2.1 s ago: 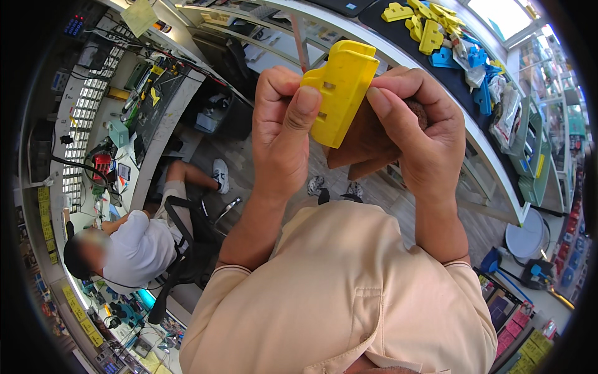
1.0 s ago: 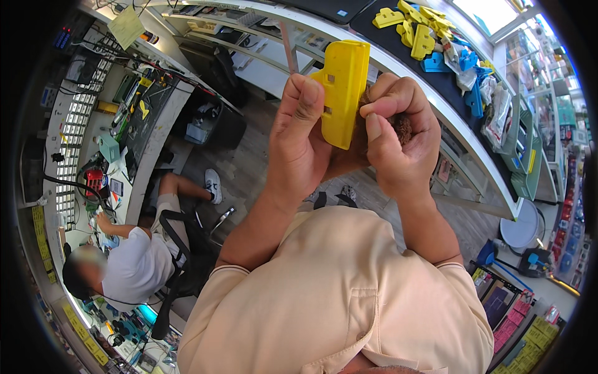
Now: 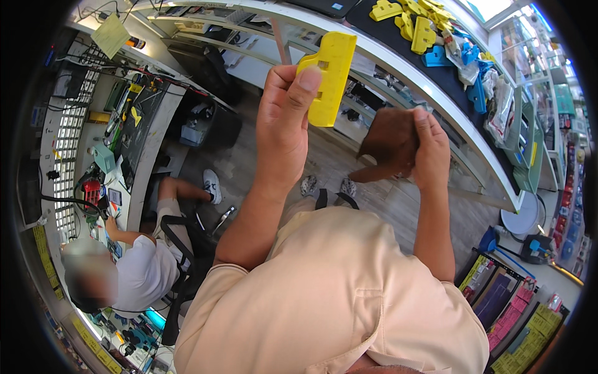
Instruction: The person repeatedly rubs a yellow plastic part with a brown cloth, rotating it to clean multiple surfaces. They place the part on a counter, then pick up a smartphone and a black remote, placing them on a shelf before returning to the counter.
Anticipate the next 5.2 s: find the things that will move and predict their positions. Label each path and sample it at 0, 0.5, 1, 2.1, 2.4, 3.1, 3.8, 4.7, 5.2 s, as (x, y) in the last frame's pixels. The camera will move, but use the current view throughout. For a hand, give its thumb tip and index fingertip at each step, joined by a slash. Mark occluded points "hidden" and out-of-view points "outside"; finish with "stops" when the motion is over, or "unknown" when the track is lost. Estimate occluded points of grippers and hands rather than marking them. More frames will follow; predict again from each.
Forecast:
yellow plastic clamp: (329, 79) (331, 88) (336, 82) (315, 109) (282, 111) (289, 108) (282, 92) (253, 75) (248, 75)
brown cloth: (388, 143) (355, 103) (363, 51) (332, 77) (337, 149) (303, 81) (307, 98) (262, 87) (258, 83)
left hand: (302, 73)/(311, 70) (312, 66)/(334, 50) (311, 55)/(351, 53) (285, 82)/(325, 76) (249, 83)/(302, 78) (258, 82)/(304, 82) (245, 71)/(297, 65) (240, 75)/(258, 43) (229, 74)/(246, 40)
right hand: (413, 116)/(404, 107) (369, 89)/(374, 71) (356, 62)/(360, 56) (326, 87)/(328, 80) (359, 112)/(352, 105) (309, 88)/(303, 77) (300, 75)/(299, 61) (270, 99)/(268, 82) (269, 84)/(264, 72)

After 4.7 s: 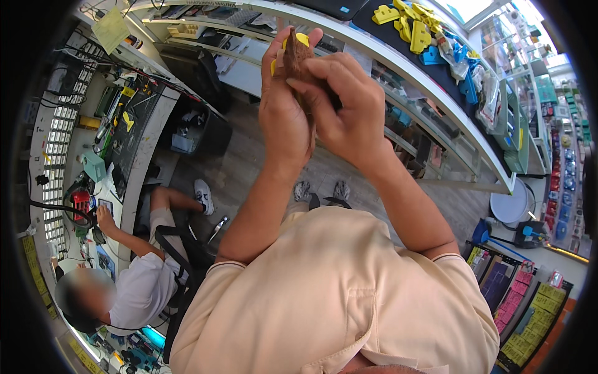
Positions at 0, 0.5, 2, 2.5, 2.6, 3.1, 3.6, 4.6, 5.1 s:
yellow plastic clamp: (286, 58) (282, 56) (317, 81) (431, 102) (446, 116) (514, 169) (519, 177) (499, 175) (480, 160)
brown cloth: (299, 67) (295, 63) (335, 105) (444, 119) (454, 138) (505, 174) (507, 204) (508, 199) (489, 195)
left hand: (275, 56)/(291, 30) (266, 53)/(280, 25) (303, 71)/(317, 43) (431, 109)/(424, 57) (445, 124)/(442, 75) (517, 181)/(518, 134) (529, 181)/(524, 140) (514, 160)/(516, 129) (490, 137)/(500, 114)
right hand: (305, 80)/(307, 63) (306, 66)/(304, 53) (332, 100)/(331, 96) (426, 129)/(439, 117) (441, 150)/(456, 139) (493, 178)/(508, 175) (502, 209)/(511, 202) (520, 183)/(520, 168) (500, 156)/(506, 154)

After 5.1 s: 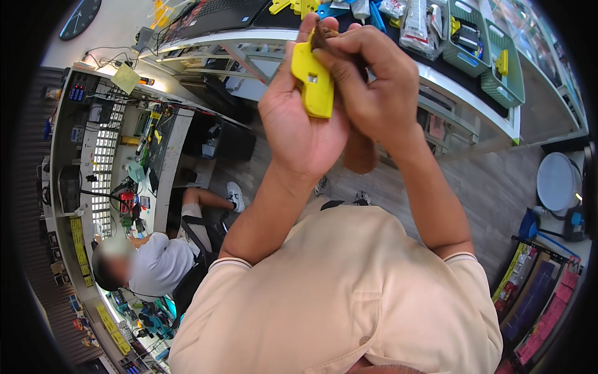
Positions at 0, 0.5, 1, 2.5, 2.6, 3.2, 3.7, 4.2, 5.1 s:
yellow plastic clamp: (313, 79) (299, 64) (297, 71) (260, 76) (261, 79) (273, 103) (249, 129) (202, 147) (153, 158)
brown cloth: (355, 117) (327, 98) (344, 109) (302, 110) (300, 119) (308, 107) (279, 133) (222, 150) (180, 183)
left hand: (284, 50)/(312, 18) (240, 56)/(280, 14) (259, 56)/(295, 44) (212, 70)/(265, 28) (213, 72)/(263, 32) (230, 87)/(279, 49) (200, 115)/(247, 74) (170, 139)/(206, 106) (126, 172)/(147, 120)
right hand: (333, 57)/(335, 49) (318, 102)/(323, 72) (363, 67)/(349, 48) (290, 83)/(282, 74) (292, 93)/(283, 84) (293, 93)/(289, 87) (266, 123)/(259, 105) (221, 143)/(215, 136) (169, 146)/(173, 144)

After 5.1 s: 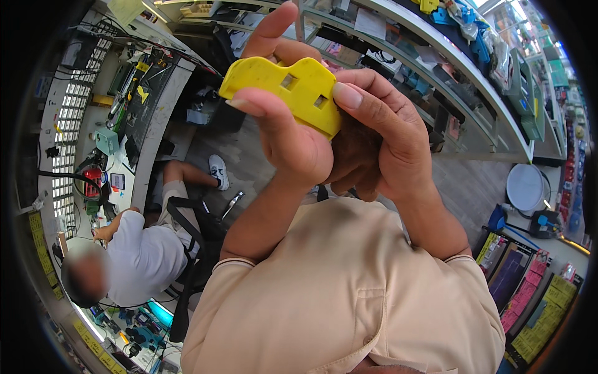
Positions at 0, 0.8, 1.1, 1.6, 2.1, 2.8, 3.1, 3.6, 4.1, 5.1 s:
yellow plastic clamp: (288, 93) (348, 86) (362, 90) (369, 93) (358, 98) (359, 104) (368, 103) (383, 107) (396, 115) (401, 106)
brown cloth: (355, 157) (405, 158) (416, 162) (418, 170) (411, 175) (410, 177) (413, 174) (418, 171) (420, 172) (437, 159)
left hand: (213, 108)/(269, 15) (293, 99)/(338, 7) (308, 100)/(349, 9) (306, 106)/(358, 12) (297, 113)/(355, 17) (298, 125)/(356, 25) (313, 103)/(374, 24) (364, 100)/(401, 37) (400, 121)/(416, 50) (381, 75)/(401, 30)
right hand: (349, 84)/(335, 82) (409, 89)/(392, 82) (423, 98)/(401, 88) (428, 99)/(407, 89) (419, 103)/(397, 93) (421, 103)/(399, 99) (420, 107)/(401, 102) (422, 109)/(419, 117) (425, 99)/(419, 116) (439, 92)/(428, 96)

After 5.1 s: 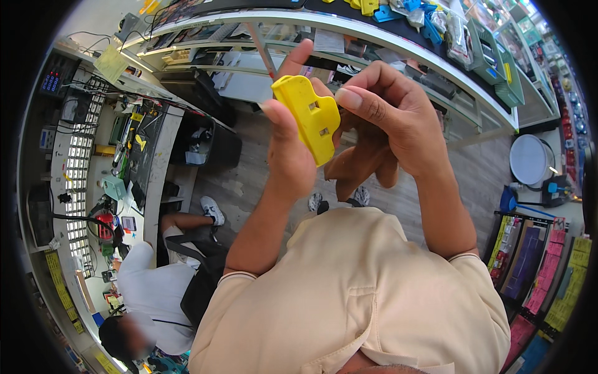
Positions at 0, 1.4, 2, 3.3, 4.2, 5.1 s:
yellow plastic clamp: (309, 119) (286, 108) (281, 123) (265, 133) (223, 165) (214, 174)
brown cloth: (363, 154) (304, 146) (301, 90) (261, 95) (252, 181) (241, 186)
left hand: (257, 107)/(308, 49) (238, 95)/(298, 66) (232, 110)/(285, 76) (221, 119)/(259, 77) (179, 170)/(209, 106) (176, 181)/(203, 114)
right hand: (340, 93)/(343, 99) (290, 110)/(282, 101) (279, 42)/(278, 39) (262, 103)/(253, 92) (220, 134)/(222, 134) (205, 146)/(214, 143)

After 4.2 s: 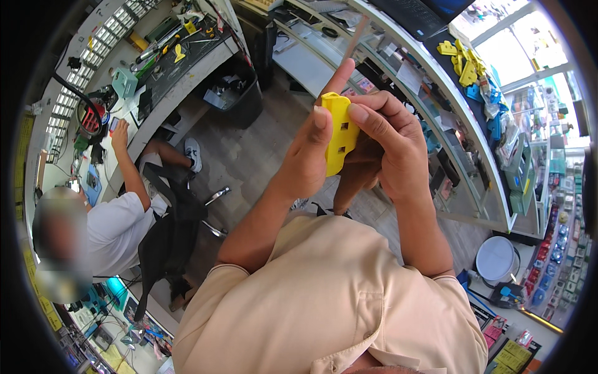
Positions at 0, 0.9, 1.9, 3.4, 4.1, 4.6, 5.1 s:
yellow plastic clamp: (338, 134) (327, 136) (303, 114) (312, 94) (314, 98) (313, 86) (323, 85)
brown cloth: (358, 166) (349, 165) (328, 117) (344, 158) (351, 164) (356, 153) (366, 155)
left hand: (310, 108)/(347, 69) (304, 117)/(339, 72) (277, 74)/(324, 67) (284, 70)/(306, 71) (283, 68)/(306, 66) (285, 58)/(304, 57) (289, 58)/(317, 53)
right hand: (361, 106)/(351, 105) (343, 105)/(341, 107) (318, 132)/(324, 117) (329, 126)/(340, 116) (339, 132)/(351, 125) (339, 126)/(358, 120) (350, 127)/(371, 120)

